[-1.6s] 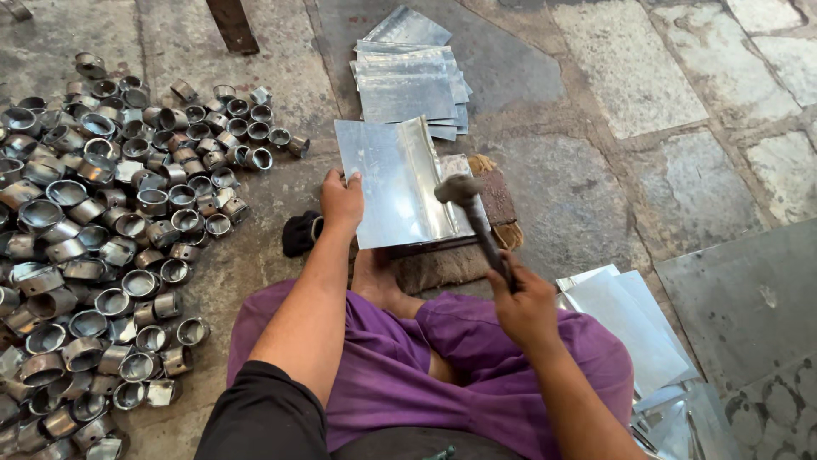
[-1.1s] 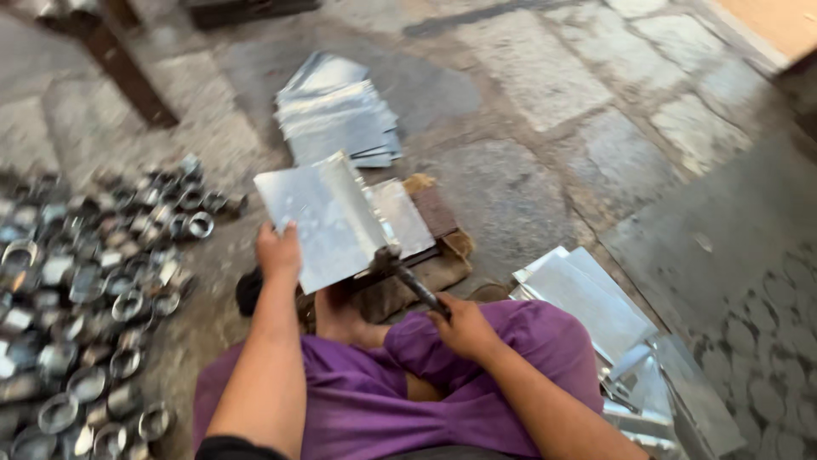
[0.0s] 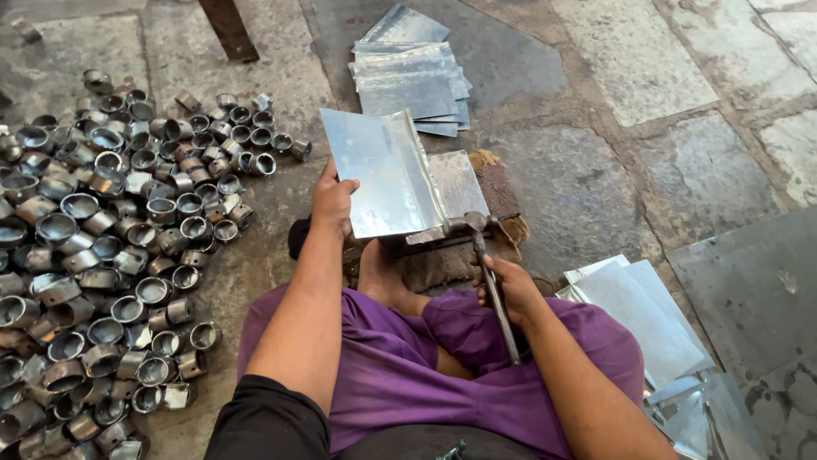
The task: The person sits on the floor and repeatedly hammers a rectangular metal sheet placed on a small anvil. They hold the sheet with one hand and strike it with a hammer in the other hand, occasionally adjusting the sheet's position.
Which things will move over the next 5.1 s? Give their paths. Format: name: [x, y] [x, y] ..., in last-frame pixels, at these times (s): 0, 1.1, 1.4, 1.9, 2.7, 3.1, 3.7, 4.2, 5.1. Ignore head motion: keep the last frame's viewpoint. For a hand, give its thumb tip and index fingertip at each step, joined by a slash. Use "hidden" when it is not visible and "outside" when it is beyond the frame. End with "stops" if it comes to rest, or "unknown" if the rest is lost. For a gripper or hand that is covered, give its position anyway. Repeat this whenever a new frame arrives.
hammer: [485, 262] [714, 215] [602, 248] [733, 257] [538, 235] [667, 177] [653, 166] [506, 195] [729, 260]
right hand: [488, 256]/[482, 267] [633, 255]/[637, 234] [536, 251]/[540, 245] [673, 260]/[699, 226] [524, 250]/[525, 246] [618, 227]/[616, 206] [606, 218]/[622, 189] [513, 231]/[523, 217] [665, 265]/[669, 233]

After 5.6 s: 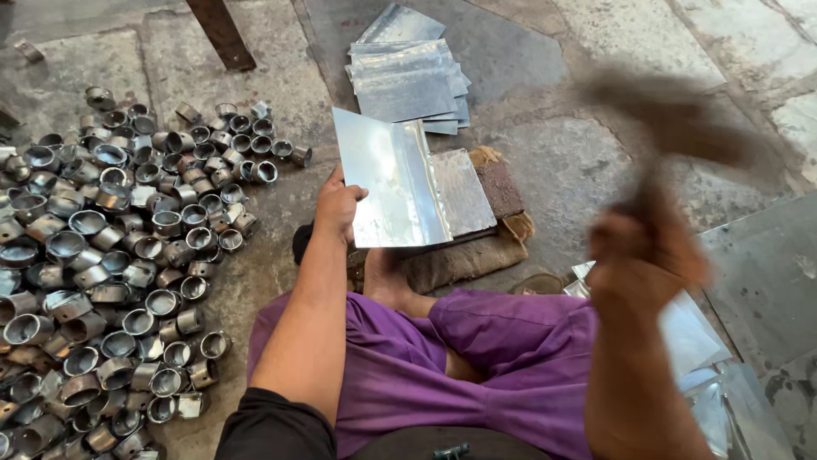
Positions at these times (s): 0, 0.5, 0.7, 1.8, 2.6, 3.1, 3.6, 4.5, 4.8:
shiny metal sheet with bent edge: [389, 180] [389, 182] [391, 186] [395, 190] stops
hammer: [657, 166] [499, 187] [748, 236] [549, 162] [742, 187] [632, 121] [482, 205] [740, 257] [478, 205]
right hand: [605, 222]/[620, 190] [507, 229]/[515, 210] [668, 264]/[679, 220] [547, 211]/[568, 180] [635, 231]/[659, 190] [593, 188]/[601, 166] [499, 241]/[508, 212] [602, 256]/[615, 219] [487, 232]/[496, 223]

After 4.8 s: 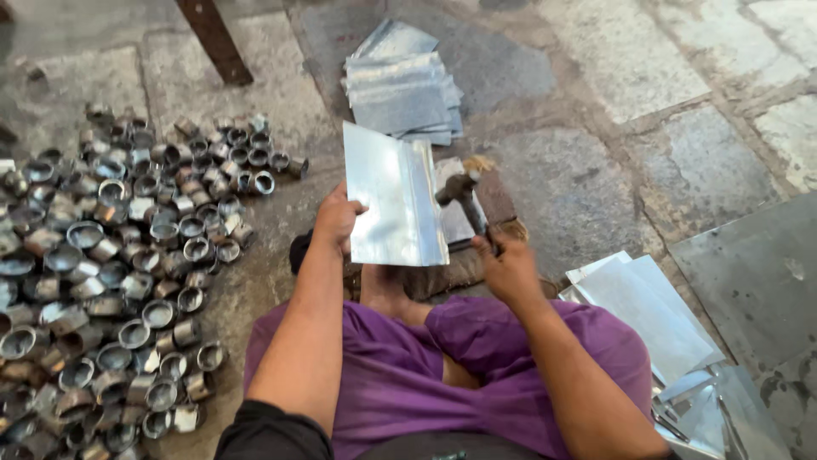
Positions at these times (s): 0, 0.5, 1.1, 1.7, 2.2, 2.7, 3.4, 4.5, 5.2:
hammer: [470, 211] [499, 222] [526, 226] [581, 240] [703, 203] [571, 138] [703, 121] [506, 194] [483, 233]
right hand: [479, 237]/[488, 228] [492, 251]/[497, 240] [490, 248]/[503, 226] [514, 251]/[526, 227] [602, 242]/[598, 204] [568, 200]/[571, 175] [625, 196]/[640, 161] [505, 235]/[509, 227] [491, 264]/[497, 244]

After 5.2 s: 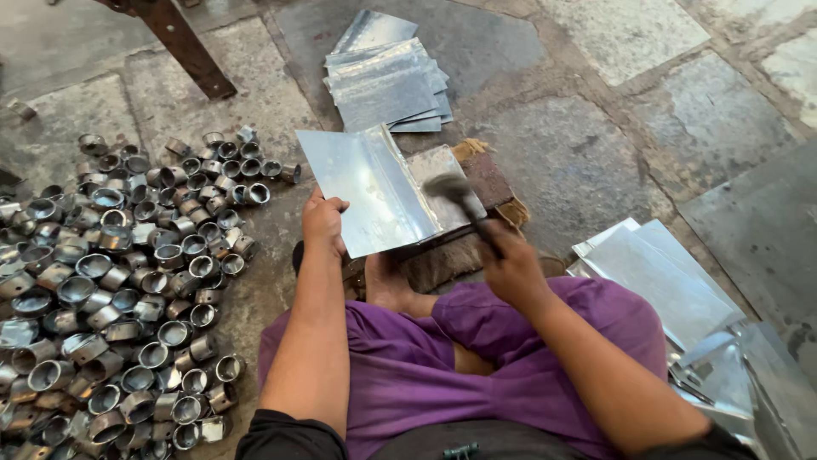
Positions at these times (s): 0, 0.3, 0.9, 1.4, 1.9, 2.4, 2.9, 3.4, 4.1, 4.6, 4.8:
shiny metal sheet with bent edge: [368, 189] [369, 189] [369, 182] [377, 186] [373, 183] [371, 186] [369, 183] [381, 198] [385, 208] stops
hammer: [470, 212] [494, 208] [467, 229] [467, 215] [458, 190] [451, 185] [454, 211] [493, 176] [505, 159] [470, 188] [614, 112]
left hand: [346, 204]/[343, 177] [345, 201]/[343, 174] [349, 197]/[347, 174] [354, 195]/[354, 165] [346, 195]/[340, 150] [342, 196]/[333, 151] [339, 195]/[333, 156] [349, 202]/[356, 169] stops
right hand: [482, 242]/[486, 222] [495, 250]/[499, 229] [482, 259]/[487, 244] [484, 248]/[489, 219] [469, 217]/[474, 195] [461, 207]/[466, 187] [470, 235]/[475, 214] [501, 209]/[507, 187] [515, 201]/[523, 171] [483, 217]/[491, 198] [571, 172]/[584, 138]

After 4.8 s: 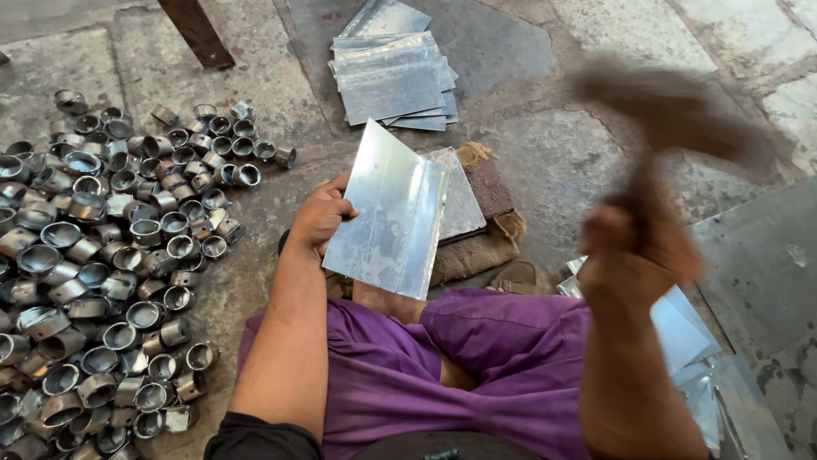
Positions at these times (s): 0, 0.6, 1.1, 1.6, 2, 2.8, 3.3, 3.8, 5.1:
hammer: [648, 160] [611, 162] [528, 168] [480, 201] [720, 242] [480, 203] [511, 212] [716, 264] [536, 205]
right hand: [596, 215]/[613, 180] [572, 224]/[583, 195] [527, 215]/[537, 198] [488, 236]/[495, 221] [625, 242]/[630, 210] [499, 233]/[505, 220] [505, 237]/[511, 216] [620, 258]/[633, 218] [514, 230]/[524, 208]

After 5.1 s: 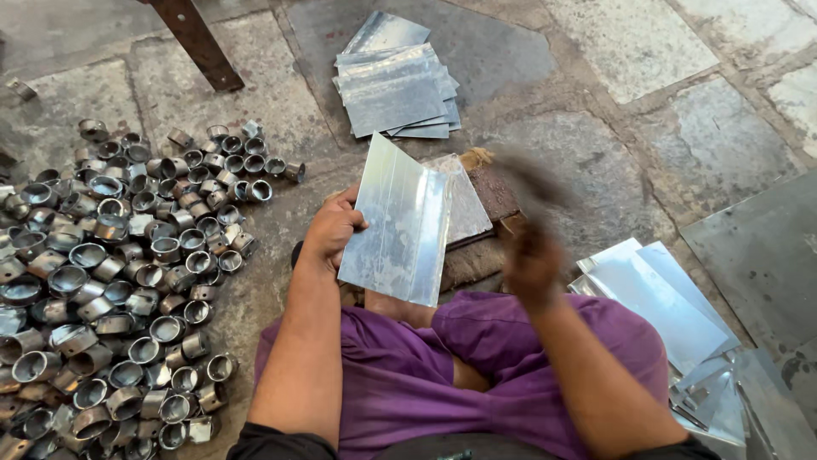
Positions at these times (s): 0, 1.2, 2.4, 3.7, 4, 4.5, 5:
hammer: [530, 204] [561, 203] [553, 174] [489, 179] [476, 201] [475, 206] [478, 212]
right hand: [510, 230]/[519, 208] [501, 224]/[504, 223] [524, 210]/[533, 185] [496, 217]/[501, 201] [489, 229]/[494, 216] [489, 234]/[494, 216] [492, 239]/[497, 223]

